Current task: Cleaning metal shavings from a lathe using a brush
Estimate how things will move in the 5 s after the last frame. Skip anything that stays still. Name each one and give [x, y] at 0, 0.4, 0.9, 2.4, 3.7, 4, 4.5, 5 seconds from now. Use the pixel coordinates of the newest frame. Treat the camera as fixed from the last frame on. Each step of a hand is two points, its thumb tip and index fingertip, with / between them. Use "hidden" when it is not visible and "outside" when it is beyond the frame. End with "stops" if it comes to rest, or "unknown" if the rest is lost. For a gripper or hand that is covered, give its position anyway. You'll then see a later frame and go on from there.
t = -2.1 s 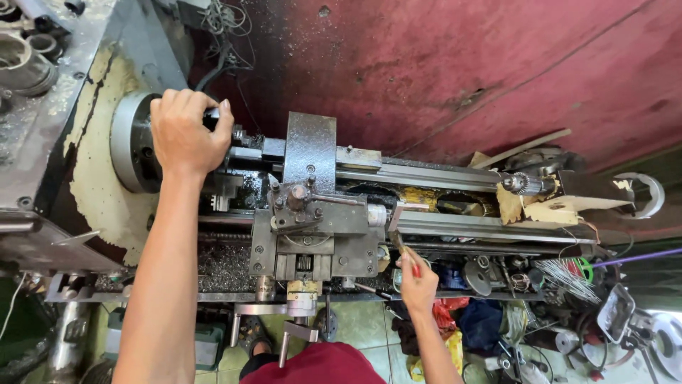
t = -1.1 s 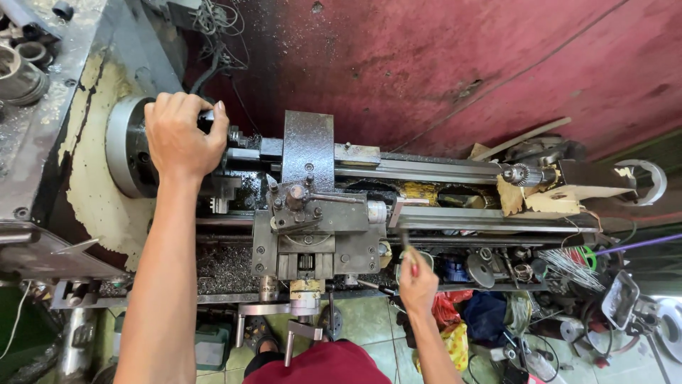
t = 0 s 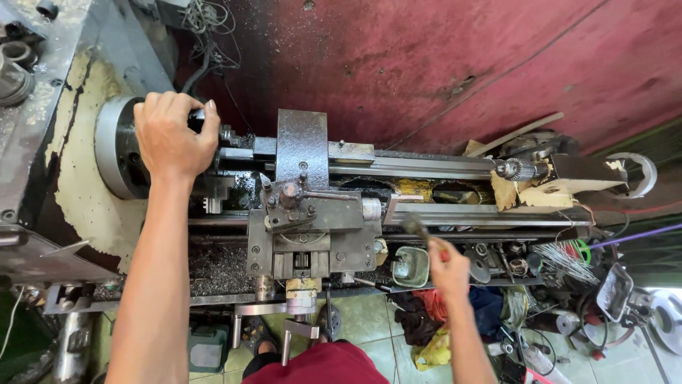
red-handled brush: [428, 239] [421, 239] [470, 232] [418, 241] [512, 234] [486, 231] [445, 235] [459, 235]
right hand: [429, 247]/[430, 241] [414, 246]/[414, 241] [473, 234]/[473, 234] [419, 245]/[416, 236] [514, 233]/[515, 237] [483, 235]/[485, 239] [446, 235]/[449, 238] [457, 237]/[458, 252]

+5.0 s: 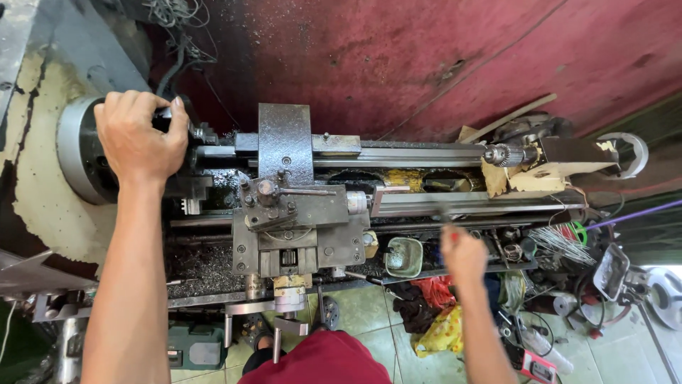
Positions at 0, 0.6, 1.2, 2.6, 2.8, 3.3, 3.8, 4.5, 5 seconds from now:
red-handled brush: [449, 224] [413, 238] [399, 237] [404, 231] [450, 227] [435, 227] [398, 232] [470, 222] [426, 224]
right hand: [446, 227]/[448, 242] [413, 242]/[414, 242] [401, 243]/[399, 238] [406, 234]/[405, 232] [453, 229]/[456, 229] [439, 230]/[441, 231] [399, 239]/[398, 234] [472, 225]/[472, 229] [428, 229]/[430, 226]

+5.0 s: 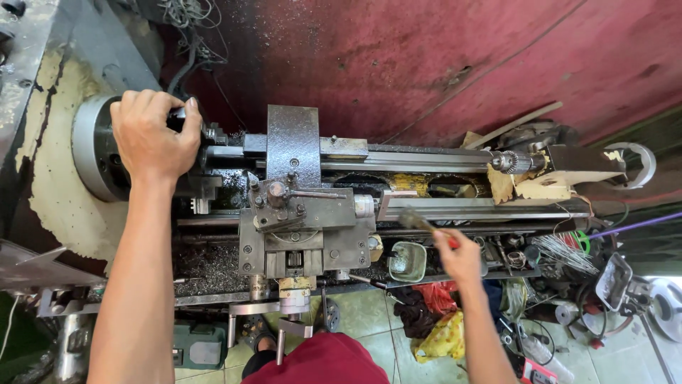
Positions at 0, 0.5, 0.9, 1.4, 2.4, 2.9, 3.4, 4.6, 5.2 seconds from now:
red-handled brush: [433, 229] [520, 220] [493, 224] [408, 217] [414, 215] [446, 207] [473, 203] [471, 209] [435, 208]
right hand: [435, 235]/[436, 232] [523, 219]/[524, 225] [491, 231]/[492, 234] [407, 220]/[405, 218] [412, 216]/[409, 215] [451, 203]/[446, 211] [474, 202]/[474, 207] [469, 208]/[471, 212] [438, 203]/[433, 213]

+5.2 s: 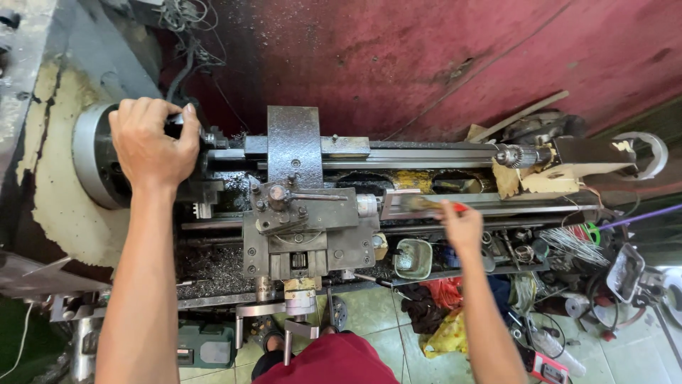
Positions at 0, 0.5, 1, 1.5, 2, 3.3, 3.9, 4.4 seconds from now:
red-handled brush: [438, 206] [487, 206] [415, 208] [506, 201] [409, 213] [433, 204] [464, 203] [420, 203]
right hand: [441, 201]/[437, 211] [485, 206]/[488, 206] [413, 206]/[408, 212] [503, 197]/[506, 203] [407, 209]/[399, 218] [435, 197]/[430, 215] [458, 204]/[461, 207] [417, 200]/[414, 220]

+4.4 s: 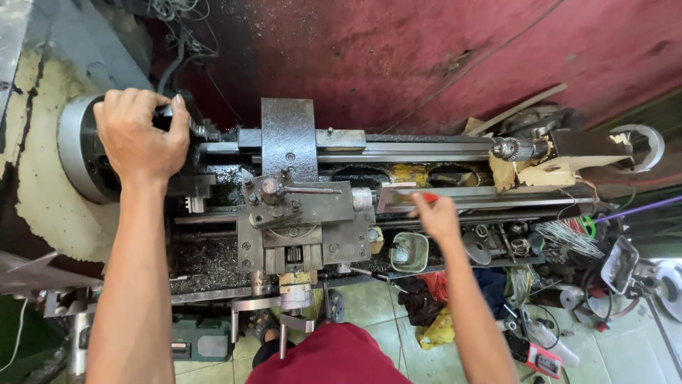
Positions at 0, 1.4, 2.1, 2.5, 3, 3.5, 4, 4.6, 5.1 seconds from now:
red-handled brush: [416, 197] [507, 193] [402, 201] [497, 196] [435, 202] [470, 199] [449, 199] [480, 200] [453, 202]
right hand: [413, 194]/[410, 214] [505, 190]/[510, 205] [398, 197]/[396, 216] [501, 187]/[498, 206] [432, 203]/[435, 202] [474, 194]/[466, 209] [445, 197]/[450, 200] [484, 197]/[479, 212] [448, 205]/[450, 209]

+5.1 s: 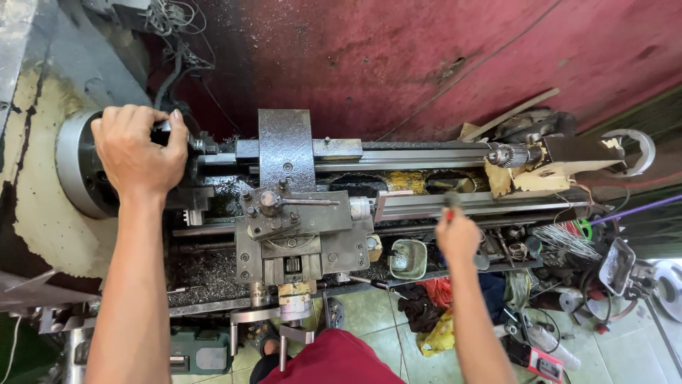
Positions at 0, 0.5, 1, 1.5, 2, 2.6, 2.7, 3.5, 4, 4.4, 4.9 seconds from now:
red-handled brush: [450, 208] [424, 210] [484, 202] [405, 217] [501, 204] [402, 215] [412, 209] [433, 209] [453, 202] [481, 201] [404, 206]
right hand: [445, 211]/[447, 214] [427, 205]/[422, 223] [478, 200]/[483, 209] [399, 215]/[397, 220] [498, 202]/[501, 207] [402, 209]/[397, 220] [413, 204]/[408, 226] [431, 209]/[432, 209] [458, 196]/[458, 219] [476, 200]/[480, 210] [403, 199]/[393, 219]

